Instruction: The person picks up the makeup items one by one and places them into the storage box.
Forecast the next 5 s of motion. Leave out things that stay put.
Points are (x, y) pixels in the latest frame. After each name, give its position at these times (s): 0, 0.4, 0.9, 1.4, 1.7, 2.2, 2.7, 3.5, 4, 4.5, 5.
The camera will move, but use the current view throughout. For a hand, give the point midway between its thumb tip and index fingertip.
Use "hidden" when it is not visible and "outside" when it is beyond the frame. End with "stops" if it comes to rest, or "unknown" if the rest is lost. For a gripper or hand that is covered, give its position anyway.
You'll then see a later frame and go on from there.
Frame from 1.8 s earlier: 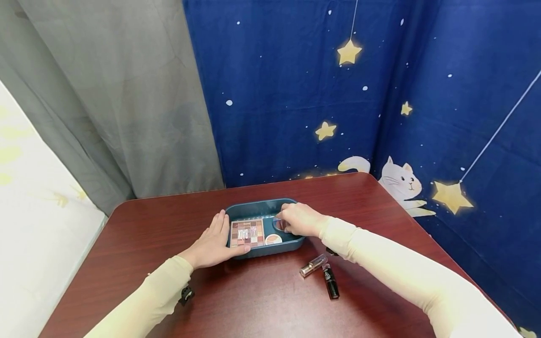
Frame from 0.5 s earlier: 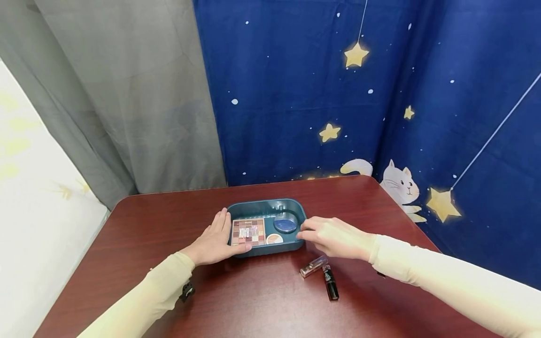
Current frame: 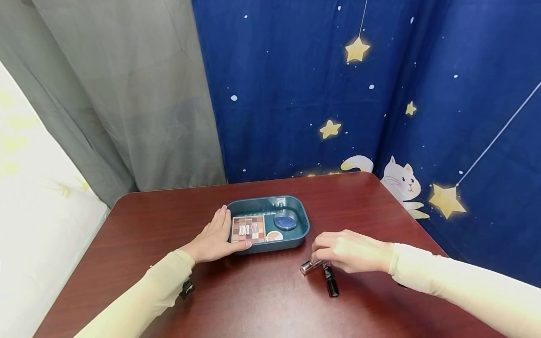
black lipstick tube: (330, 281) (330, 281) (328, 285) (328, 288) (320, 282) (301, 264) (277, 227) (262, 202) (265, 205) (265, 206) (266, 212)
right hand: (315, 263) (321, 280) (324, 291) (323, 293) (315, 287) (294, 268) (269, 231) (255, 205) stops

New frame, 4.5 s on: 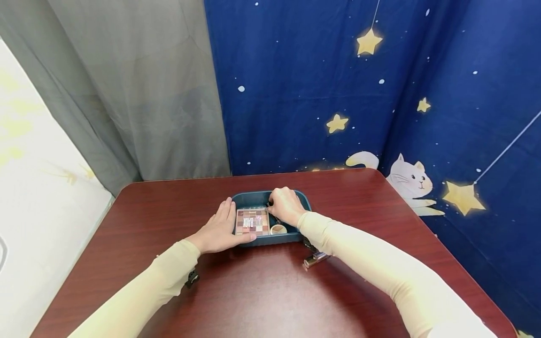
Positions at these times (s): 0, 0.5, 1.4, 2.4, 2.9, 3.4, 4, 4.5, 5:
right hand: (263, 206) (263, 207) (262, 207) (265, 206) (274, 218) (284, 233) (301, 253) (306, 259) (309, 265)

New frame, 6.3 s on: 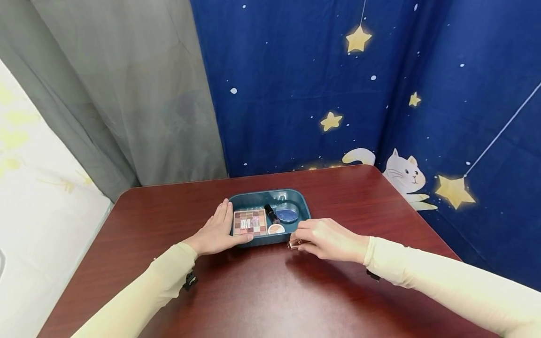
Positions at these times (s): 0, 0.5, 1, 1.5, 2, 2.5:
clear rose-gold lipstick tube: (298, 242) (289, 218) (285, 211) (287, 215) (286, 219) (286, 221)
right hand: (290, 248) (280, 225) (277, 216) (280, 218) (280, 222) (280, 224)

